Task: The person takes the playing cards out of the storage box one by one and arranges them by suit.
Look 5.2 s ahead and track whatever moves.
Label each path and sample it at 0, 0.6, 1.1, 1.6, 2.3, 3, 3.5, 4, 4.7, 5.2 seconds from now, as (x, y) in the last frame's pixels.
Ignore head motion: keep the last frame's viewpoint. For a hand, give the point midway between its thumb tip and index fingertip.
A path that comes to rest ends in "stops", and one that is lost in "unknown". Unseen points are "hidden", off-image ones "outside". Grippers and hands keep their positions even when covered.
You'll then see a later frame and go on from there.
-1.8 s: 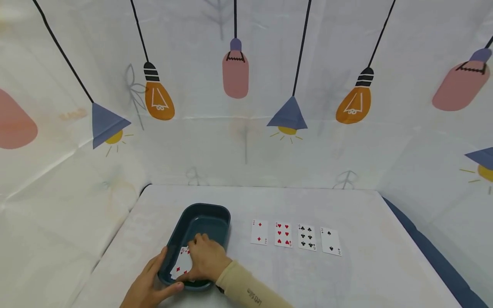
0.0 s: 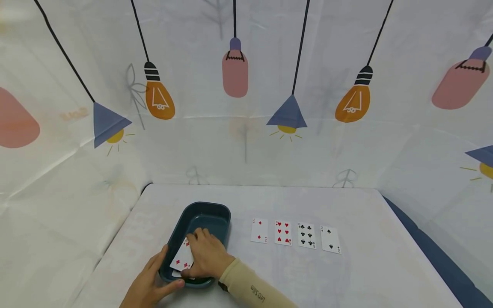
four of diamonds playing card: (184, 256) (185, 254) (191, 247) (199, 247) (216, 244) (241, 248) (252, 262) (254, 264) stops
right hand: (182, 259) (182, 256) (190, 250) (197, 249) (214, 247) (240, 251) (250, 265) (252, 269) (249, 266) (225, 253)

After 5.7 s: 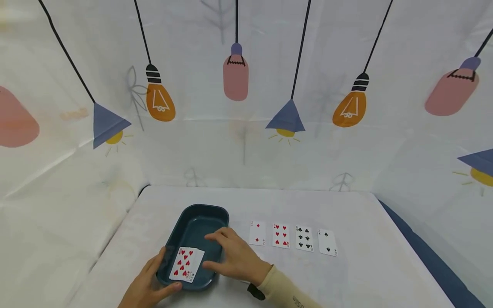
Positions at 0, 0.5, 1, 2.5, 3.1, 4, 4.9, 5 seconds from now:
right hand: (202, 255) (192, 256) (186, 256) (178, 266) (181, 268) (179, 264) stops

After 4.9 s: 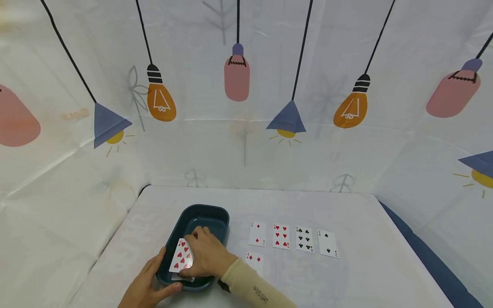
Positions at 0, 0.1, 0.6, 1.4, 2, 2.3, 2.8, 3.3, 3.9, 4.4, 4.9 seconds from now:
eight of hearts playing card: (183, 256) (183, 256) (185, 254) (196, 255) (213, 254) (222, 255) (245, 261) (263, 266) (279, 269) stops
right hand: (180, 260) (181, 260) (182, 259) (193, 259) (210, 257) (220, 258) (242, 265) (262, 269) (279, 272) (278, 275) (280, 269)

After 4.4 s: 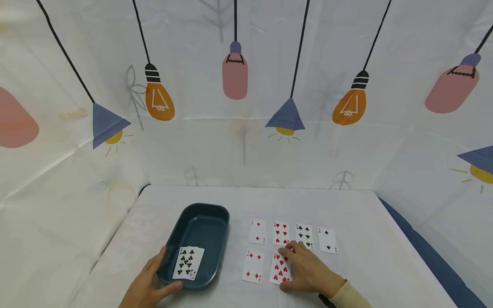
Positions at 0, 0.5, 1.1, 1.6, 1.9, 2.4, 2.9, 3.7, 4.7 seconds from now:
right hand: (279, 272) (280, 267) (255, 259) (235, 255) (219, 252) (197, 254) (183, 256) (179, 263) (181, 265)

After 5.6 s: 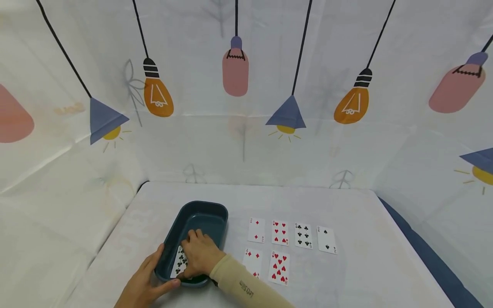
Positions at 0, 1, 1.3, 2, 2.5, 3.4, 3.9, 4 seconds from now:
nine of clubs playing card: (183, 261) (184, 256) (185, 256) (186, 252) (192, 254) (228, 246) (252, 254) (257, 256)
right hand: (178, 265) (177, 258) (179, 257) (180, 254) (185, 255) (223, 249) (248, 257) (252, 258)

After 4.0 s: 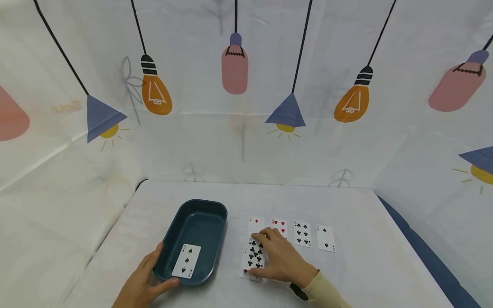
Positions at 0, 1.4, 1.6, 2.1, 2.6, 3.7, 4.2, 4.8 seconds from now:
nine of clubs playing card: (257, 255) (305, 268) stops
right hand: (251, 257) (300, 272) (300, 273) (293, 264) (252, 252) (206, 253) (191, 253) (181, 256)

